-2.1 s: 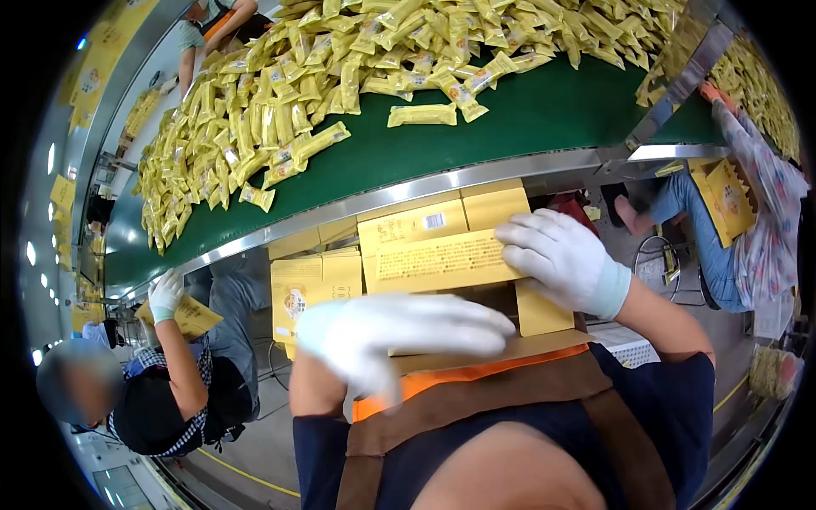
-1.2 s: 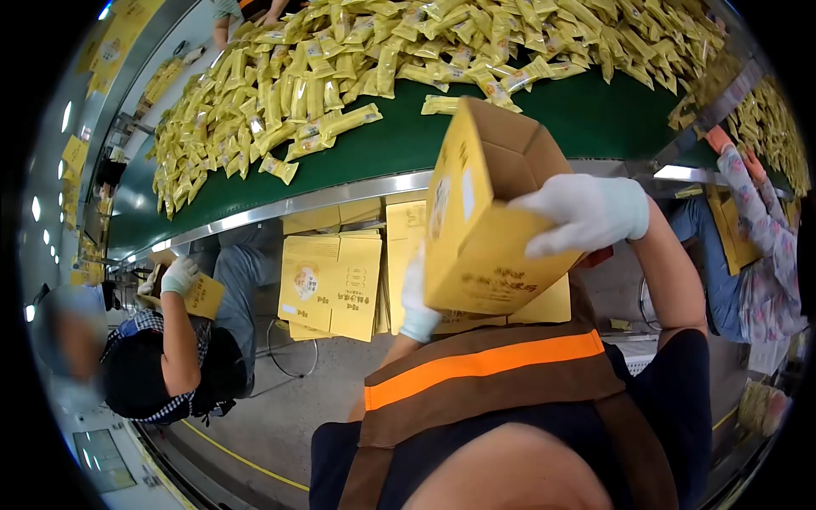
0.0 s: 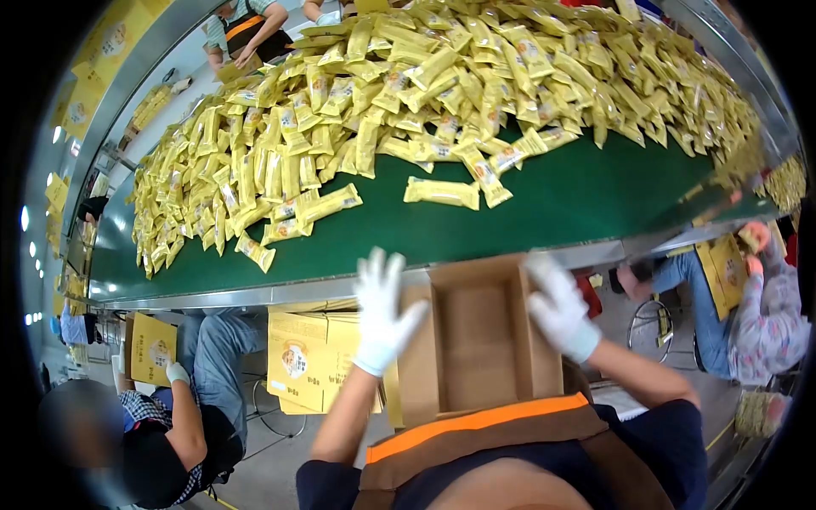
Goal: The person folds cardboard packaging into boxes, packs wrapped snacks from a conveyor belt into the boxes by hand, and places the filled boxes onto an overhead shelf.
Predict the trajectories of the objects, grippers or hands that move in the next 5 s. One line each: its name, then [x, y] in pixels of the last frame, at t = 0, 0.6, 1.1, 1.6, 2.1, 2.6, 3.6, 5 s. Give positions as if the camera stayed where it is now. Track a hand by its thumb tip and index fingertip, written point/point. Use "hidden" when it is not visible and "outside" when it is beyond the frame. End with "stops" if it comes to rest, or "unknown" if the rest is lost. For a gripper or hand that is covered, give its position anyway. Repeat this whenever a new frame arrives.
yellow cardboard box: [479, 342] [501, 339] stops
bunch of yellow wrapped snacks: hidden hidden hidden hidden [533, 156] [559, 208] [575, 206] [565, 213]
bunch of yellow wrapped snacks: hidden [317, 206] [357, 227] [438, 224] [414, 239] [471, 227] [466, 245] [464, 230]
left hand: [425, 307]/[396, 257] [343, 216]/[326, 210] [361, 251]/[331, 219] [421, 248]/[424, 212] [413, 243]/[399, 229] [468, 256]/[464, 208] [456, 271]/[460, 219] [457, 260]/[445, 198]
right hand: [535, 298]/[527, 266] [426, 176]/[422, 148] [501, 91]/[504, 63] [507, 213]/[514, 185] [540, 162]/[547, 157] [570, 227]/[566, 202] [583, 225]/[577, 184] [576, 239]/[561, 185]

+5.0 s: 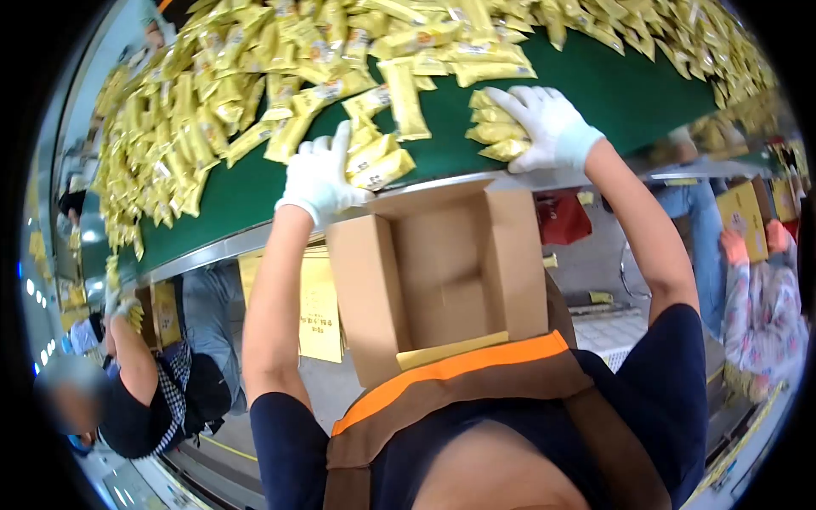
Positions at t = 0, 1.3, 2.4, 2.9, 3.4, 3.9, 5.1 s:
bunch of yellow wrapped snacks: [504, 127] [417, 338] [436, 330] [437, 335] [437, 310] stops
bunch of yellow wrapped snacks: [372, 158] [447, 285] [434, 251] [441, 251] [416, 245] stops
bunch of yellow wrapped snacks: hidden hidden hidden hidden hidden [449, 114] [454, 144]
left hand: [365, 195]/[343, 125] [413, 337]/[439, 236] [424, 277]/[436, 224] [424, 248]/[442, 219] [285, 136]/[263, 101] [330, 157]/[328, 125] [312, 155]/[316, 122]
right hand: [517, 161]/[492, 92] [435, 343]/[405, 317] [448, 318]/[449, 306] [461, 349]/[460, 341] outside [441, 93]/[426, 79] [459, 150]/[469, 130]

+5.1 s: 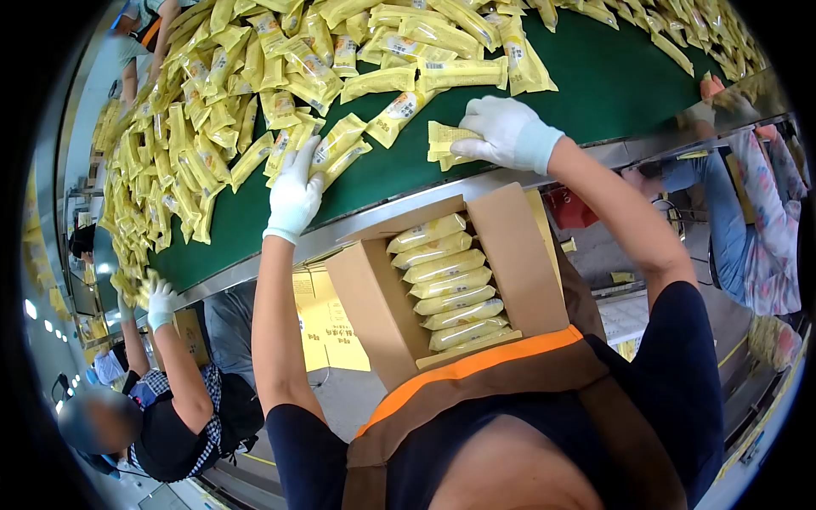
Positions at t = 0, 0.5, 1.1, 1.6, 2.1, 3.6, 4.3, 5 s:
bunch of yellow wrapped snacks: [459, 144] [470, 96] [464, 126] [392, 120] [448, 156] [429, 316] [457, 346] [455, 321]
bunch of yellow wrapped snacks: [334, 150] [335, 160] [311, 146] [311, 154] [318, 141] [275, 256] [453, 271] [424, 252]
left hand: [314, 172]/[315, 138] [322, 167]/[318, 154] [314, 160]/[290, 138] [328, 173]/[290, 140] [322, 169]/[297, 123] [209, 308]/[265, 212] [446, 301]/[455, 249] [358, 152]/[359, 98]
right hand: [465, 151]/[472, 128] [478, 125]/[468, 74] [478, 163]/[447, 105] [378, 154]/[358, 105] [441, 184]/[418, 125] [462, 337]/[417, 315] [485, 366]/[455, 348] [427, 125]/[412, 77]

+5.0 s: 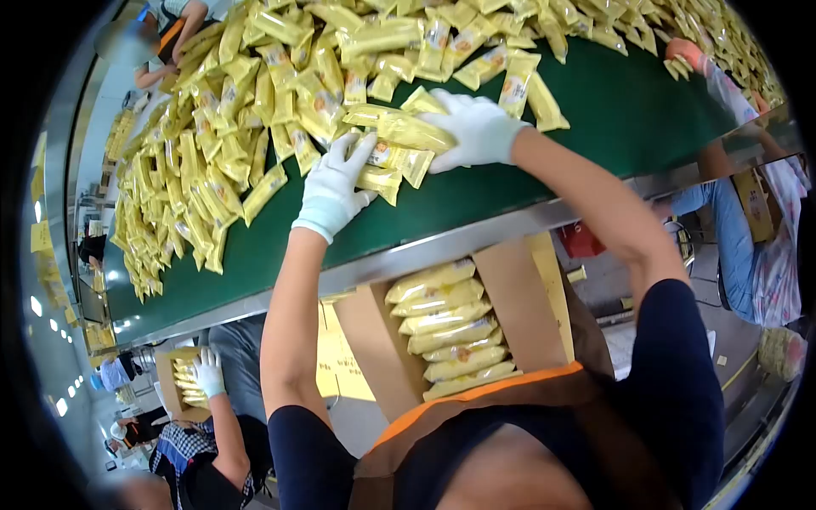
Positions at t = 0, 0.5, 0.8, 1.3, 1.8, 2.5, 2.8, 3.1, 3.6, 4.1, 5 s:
yellow cardboard box: [449, 329] [449, 329] [449, 329] [449, 329] [449, 329] [449, 329] [451, 328] [450, 327] [453, 332] [441, 314] hidden
bunch of yellow wrapped snacks: [421, 125] [460, 192] [470, 120] [472, 147] [448, 362] [448, 384] [467, 397] [467, 397] [459, 426] [434, 398] hidden
bunch of yellow wrapped snacks: [372, 178] [332, 234] [394, 182] [381, 221] [269, 250] [448, 305] [466, 315] [457, 323] [437, 367] [433, 322] hidden
left hand: [370, 193]/[370, 140] [341, 254]/[331, 223] [386, 201]/[381, 159] [374, 253]/[368, 205] [245, 257]/[271, 229] [429, 340]/[436, 281] [455, 359]/[460, 320] [473, 329]/[485, 289] [374, 340]/[371, 299] [362, 303]/[373, 274] [428, 325]/[408, 287]
right hand: [438, 169]/[423, 117] [483, 211]/[471, 176] [473, 142]/[481, 109] [480, 170]/[470, 131] [477, 384]/[429, 343] [493, 403]/[470, 399] [533, 408]/[517, 408] [527, 411]/[514, 411] [561, 374]/[539, 371] [500, 384]/[493, 380] unknown

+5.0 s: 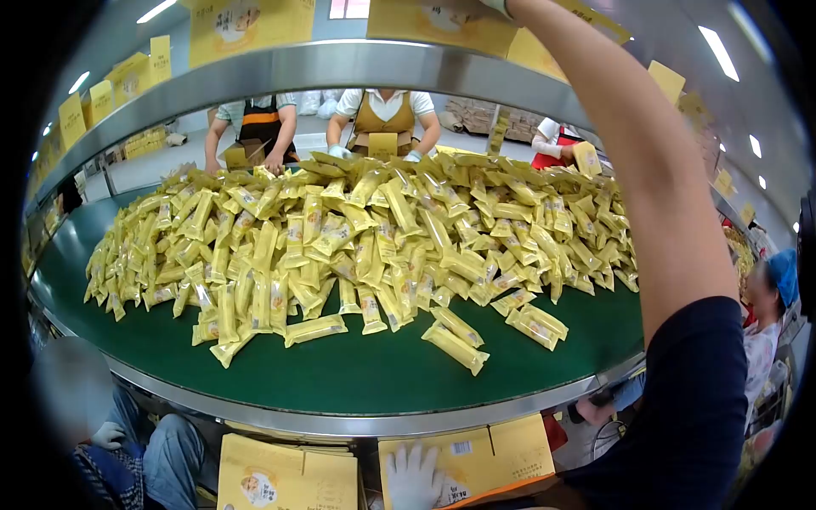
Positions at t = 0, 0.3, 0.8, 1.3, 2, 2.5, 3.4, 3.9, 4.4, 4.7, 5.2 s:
yellow cardboard box: [465, 465] [465, 465] [460, 479] [479, 478] [500, 487] [513, 503] [510, 462] [484, 467] [475, 480] stops
bunch of yellow wrapped snacks: hidden hidden hidden hidden hidden hidden hidden hidden [318, 327] [318, 327] [389, 338]
left hand: [442, 480]/[432, 447] [422, 467]/[400, 446] [393, 471]/[385, 455] outside/[419, 481] outside/[391, 445] outside [470, 497]/[451, 466] [463, 486]/[456, 460] [465, 482]/[450, 446] [363, 353]/[328, 324] [392, 350]/[371, 329]
right hand: outside [492, 98]/[489, 82] [537, 458]/[538, 438] [591, 446]/[605, 420] [604, 438]/[605, 438] [558, 461]/[566, 436] [615, 481]/[597, 458] outside [528, 480]/[525, 448] [548, 303]/[539, 300] [440, 316]/[437, 288]

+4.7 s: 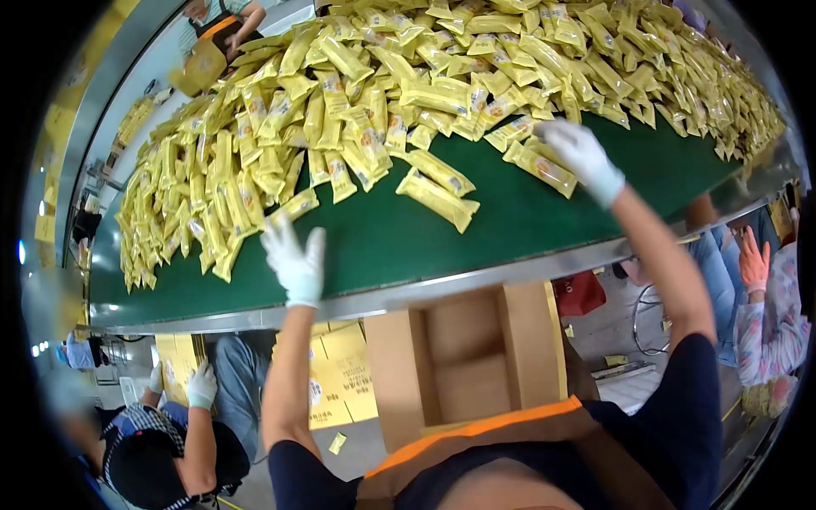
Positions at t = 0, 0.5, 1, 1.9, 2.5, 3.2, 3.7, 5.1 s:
bunch of yellow wrapped snacks: [292, 209] [358, 203] [366, 231] [459, 241] [446, 254] [466, 258] [463, 220] [343, 229]
bunch of yellow wrapped snacks: hidden hidden hidden [566, 173] [551, 162] [575, 160] [576, 171] [554, 237]
left hand: [322, 231]/[282, 212] [364, 215]/[340, 196] [362, 236]/[343, 227] [438, 256]/[458, 224] [436, 273]/[436, 231] [444, 283]/[454, 241] [455, 255]/[456, 202] [353, 238]/[318, 193]
right hand: [546, 136]/[538, 133] [405, 166]/[406, 132] [533, 74]/[552, 55] [491, 217]/[492, 180] [545, 162]/[562, 158] [559, 156]/[570, 145] [578, 193]/[591, 168] [558, 261]/[561, 212]

